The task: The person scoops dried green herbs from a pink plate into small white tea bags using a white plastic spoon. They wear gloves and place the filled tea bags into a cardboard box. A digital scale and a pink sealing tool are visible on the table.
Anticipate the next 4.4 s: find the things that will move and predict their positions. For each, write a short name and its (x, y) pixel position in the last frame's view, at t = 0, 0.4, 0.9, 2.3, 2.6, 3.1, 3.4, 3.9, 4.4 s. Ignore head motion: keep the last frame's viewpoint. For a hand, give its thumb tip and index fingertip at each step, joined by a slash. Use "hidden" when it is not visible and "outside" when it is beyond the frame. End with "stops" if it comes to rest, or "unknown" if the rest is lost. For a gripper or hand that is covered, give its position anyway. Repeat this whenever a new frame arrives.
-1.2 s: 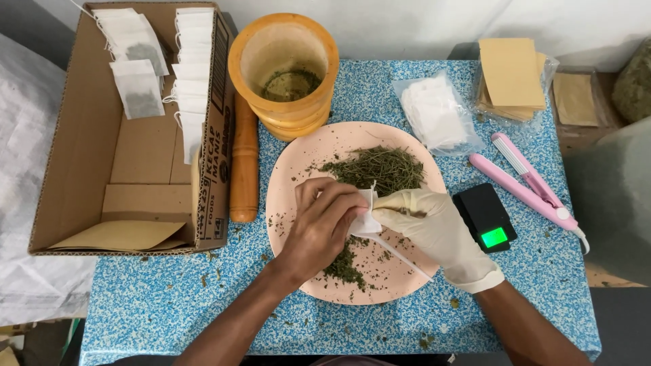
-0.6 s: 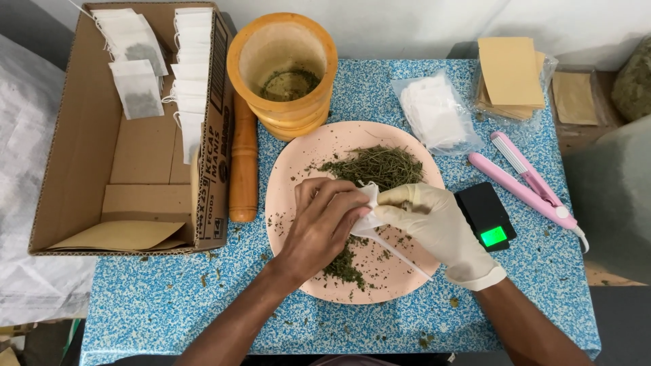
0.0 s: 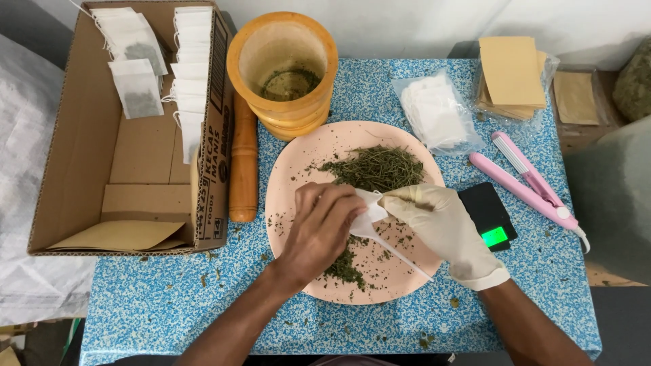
small white tea bag: (369, 206) (377, 212) (376, 218) (301, 186) (309, 194) (329, 243) (333, 251) (330, 233) (323, 210)
white plastic spoon: (392, 249) (392, 249) (392, 249) (373, 208) (380, 210) (381, 233) (374, 219) (376, 218) (411, 190)
left hand: (359, 210)/(365, 208) (361, 220)/(375, 218) (390, 246)/(387, 196) (323, 199)/(304, 167) (327, 208)/(315, 178) (343, 261)/(335, 251) (352, 265)/(346, 259) (345, 251)/(340, 237) (333, 231)/(332, 194)
right hand: (391, 199)/(383, 192) (381, 201)/(377, 198) (365, 211)/(368, 199) (393, 201)/(360, 195) (383, 207)/(371, 213) (379, 219)/(372, 237) (369, 211)/(363, 228) (372, 205)/(366, 221) (421, 175)/(403, 180)

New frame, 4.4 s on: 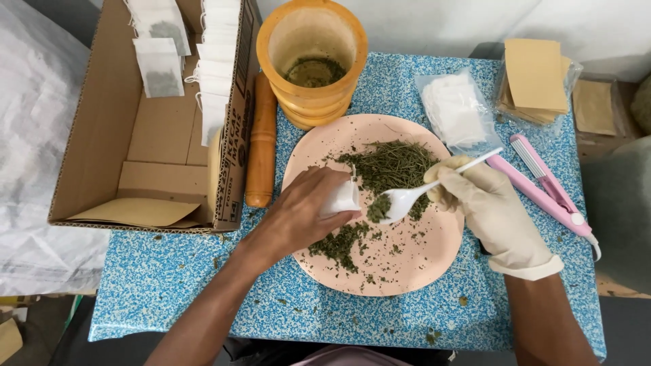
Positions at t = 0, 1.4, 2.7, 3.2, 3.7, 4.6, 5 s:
small white tea bag: (341, 199) (346, 198) (338, 195) (344, 210) (340, 195) (334, 183) (333, 182)
white plastic spoon: (431, 185) (446, 202) (420, 187) (394, 206) (433, 184) (403, 208) (388, 224)
left hand: (350, 221)/(351, 185) (360, 216)/(354, 177) (346, 220)/(344, 182) (343, 236)/(352, 199) (346, 217)/(346, 178) (352, 197)/(340, 169) (349, 194)/(337, 171)
right hand: (442, 170)/(424, 175) (460, 194)/(440, 198) (423, 182)/(409, 185) (396, 196)/(387, 207) (441, 172)/(428, 177) (408, 224)/(399, 205) (386, 274)/(386, 217)

